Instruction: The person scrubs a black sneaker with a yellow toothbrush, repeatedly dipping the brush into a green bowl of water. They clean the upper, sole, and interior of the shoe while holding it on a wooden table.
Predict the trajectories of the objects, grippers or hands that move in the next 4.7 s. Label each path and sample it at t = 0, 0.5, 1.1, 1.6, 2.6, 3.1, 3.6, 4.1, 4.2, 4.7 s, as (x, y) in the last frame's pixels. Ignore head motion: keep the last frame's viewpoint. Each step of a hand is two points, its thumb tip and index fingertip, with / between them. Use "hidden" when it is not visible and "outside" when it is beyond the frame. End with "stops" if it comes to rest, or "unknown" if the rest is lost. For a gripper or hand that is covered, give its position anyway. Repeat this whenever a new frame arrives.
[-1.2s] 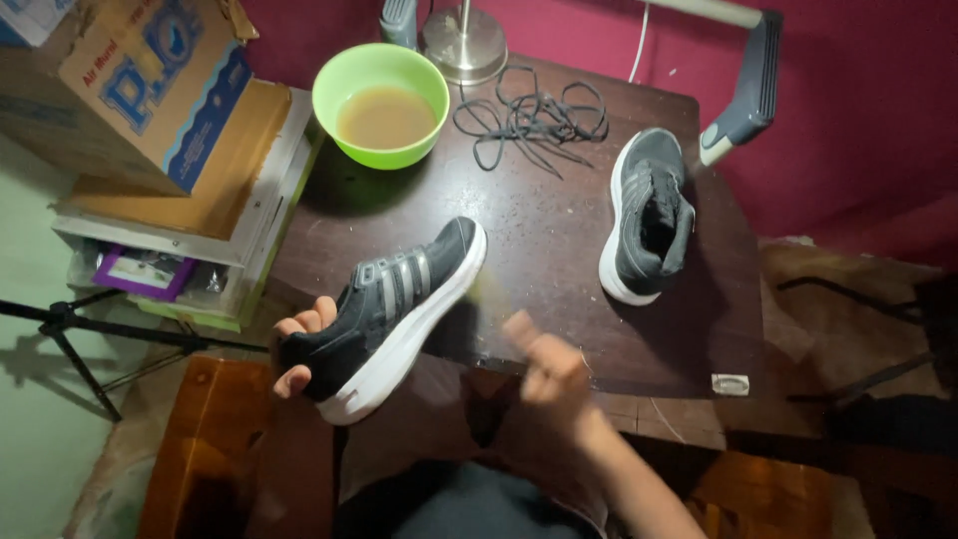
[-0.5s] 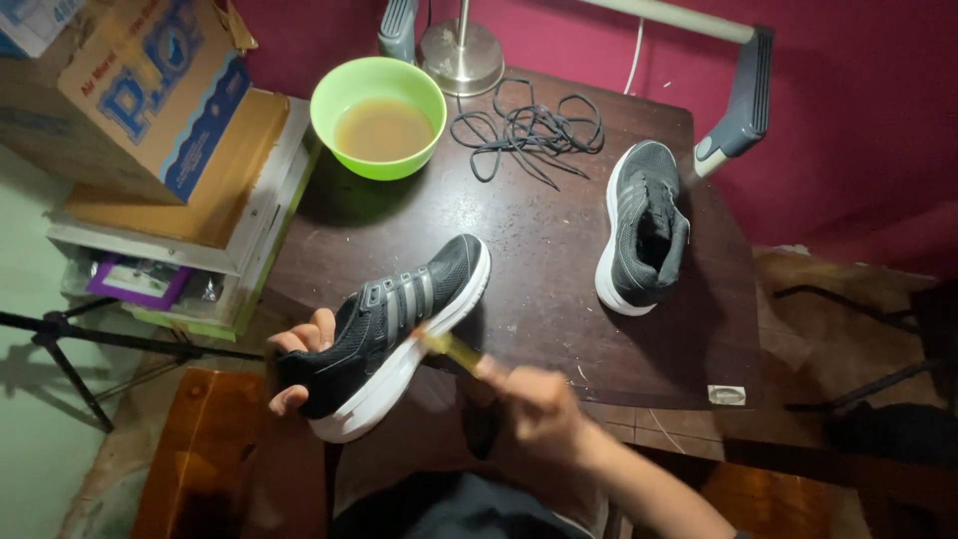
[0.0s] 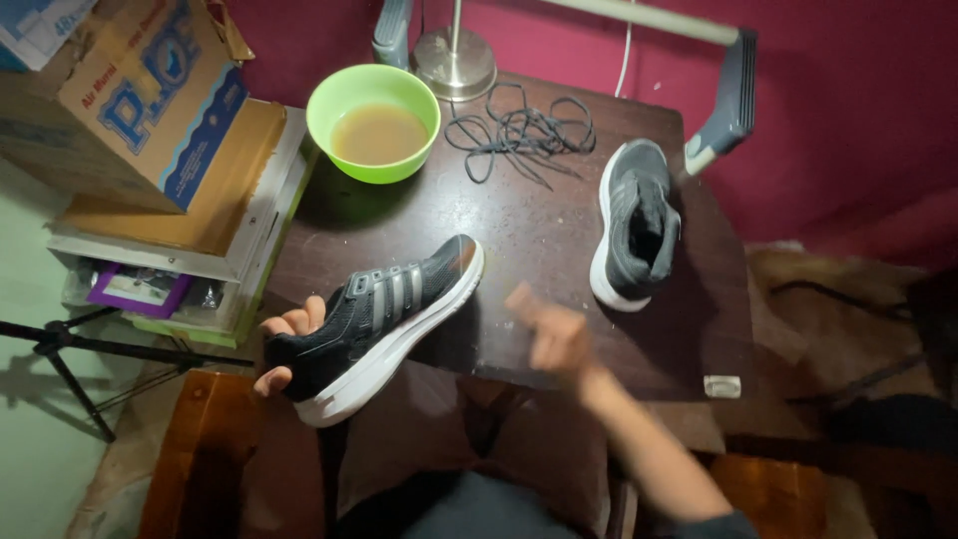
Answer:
black sneaker with white sole: (374, 326) (416, 329) (417, 325) (369, 339) (369, 333) (375, 338) (379, 298) (376, 306) (380, 304) (399, 306)
yellow toothbrush: (498, 287) (577, 300) (556, 322) (501, 288) (529, 263) (556, 247) (543, 284) (525, 322) (527, 297) (555, 308)
left hand: (286, 384)/(293, 357) (358, 436)/(360, 385) (453, 352)/(475, 257) (385, 348)/(431, 263) (373, 351)/(424, 272) (374, 352)/(433, 277) (355, 325)/(447, 296) (341, 328)/(441, 305) (349, 328)/(444, 307) (374, 338)/(470, 324)
right hand: (546, 318)/(524, 287) (588, 354)/(585, 319) (577, 374)/(570, 337) (537, 346)/(513, 313) (563, 287)/(547, 266) (571, 296)/(562, 266) (549, 352)/(546, 316) (537, 368)/(535, 336) (545, 355)/(544, 321) (571, 374)/(563, 333)

